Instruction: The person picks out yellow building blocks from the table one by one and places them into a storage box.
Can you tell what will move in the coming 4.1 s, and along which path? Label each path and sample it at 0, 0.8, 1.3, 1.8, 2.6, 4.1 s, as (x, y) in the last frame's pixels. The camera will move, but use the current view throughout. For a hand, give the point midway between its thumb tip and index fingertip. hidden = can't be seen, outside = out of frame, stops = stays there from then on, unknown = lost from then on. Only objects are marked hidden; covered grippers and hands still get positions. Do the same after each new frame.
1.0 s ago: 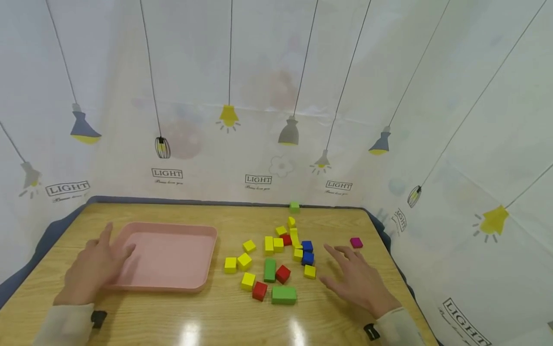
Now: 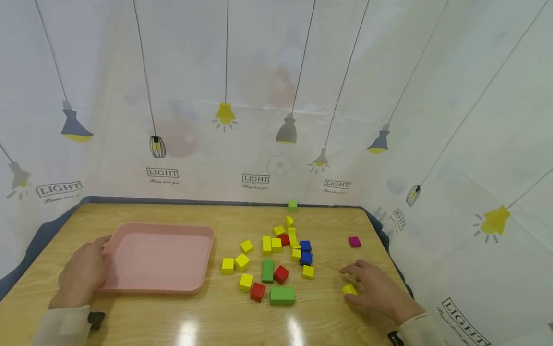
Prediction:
yellow rounded block: (349, 290) (347, 290) (334, 281) (287, 262) (210, 254) (186, 275)
right hand: (338, 281) (338, 288) (327, 280) (284, 260) (209, 253) (196, 259)

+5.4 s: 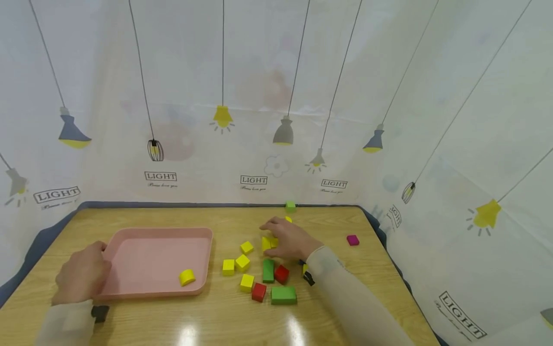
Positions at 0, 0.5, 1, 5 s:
long yellow block: (266, 245) (266, 245) (267, 244) (198, 259)

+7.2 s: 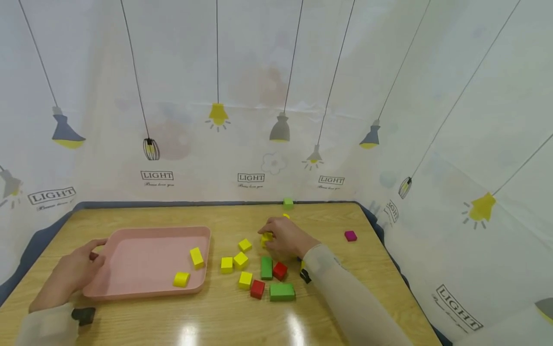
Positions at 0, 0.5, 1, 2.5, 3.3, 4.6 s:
yellow cube: (267, 239) (256, 233) (234, 234) (161, 272) (161, 278) (161, 278)
right hand: (263, 235) (251, 232) (231, 234) (163, 269) (169, 262) (227, 258)

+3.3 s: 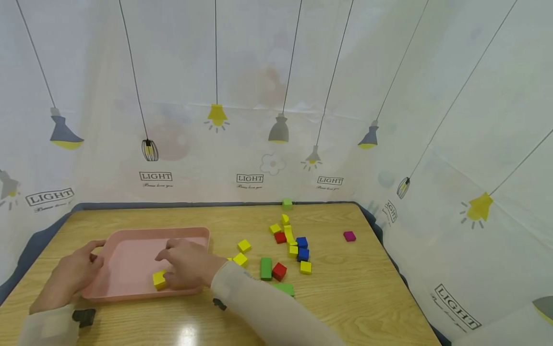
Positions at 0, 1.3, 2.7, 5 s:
yellow cube: (226, 265) (226, 265) (225, 265) (170, 257)
right hand: (168, 263) (226, 259) (224, 265) (168, 257)

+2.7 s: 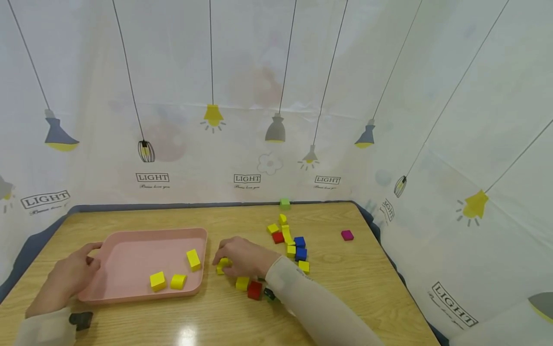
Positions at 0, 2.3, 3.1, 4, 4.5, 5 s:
yellow cube: (223, 265) (167, 259) stops
right hand: (221, 265) (165, 258) (190, 247) (242, 224) (265, 216) (276, 216)

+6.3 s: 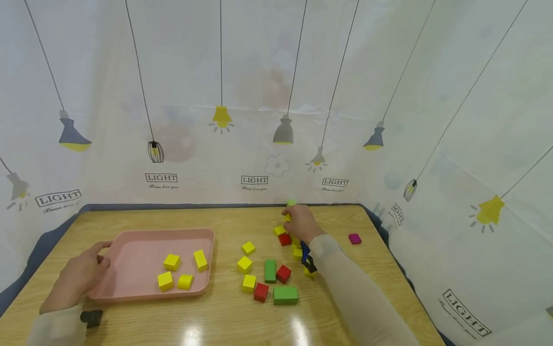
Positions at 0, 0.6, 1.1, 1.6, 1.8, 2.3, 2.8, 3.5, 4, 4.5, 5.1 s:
small yellow block: (287, 217) (276, 217) (262, 217) (242, 220) (234, 221) (212, 227) (197, 232) (198, 241) stops
right hand: (284, 217) (273, 216) (259, 217) (243, 218) (235, 220) (215, 227) (201, 232) (201, 232) (211, 231) (233, 232) (247, 242)

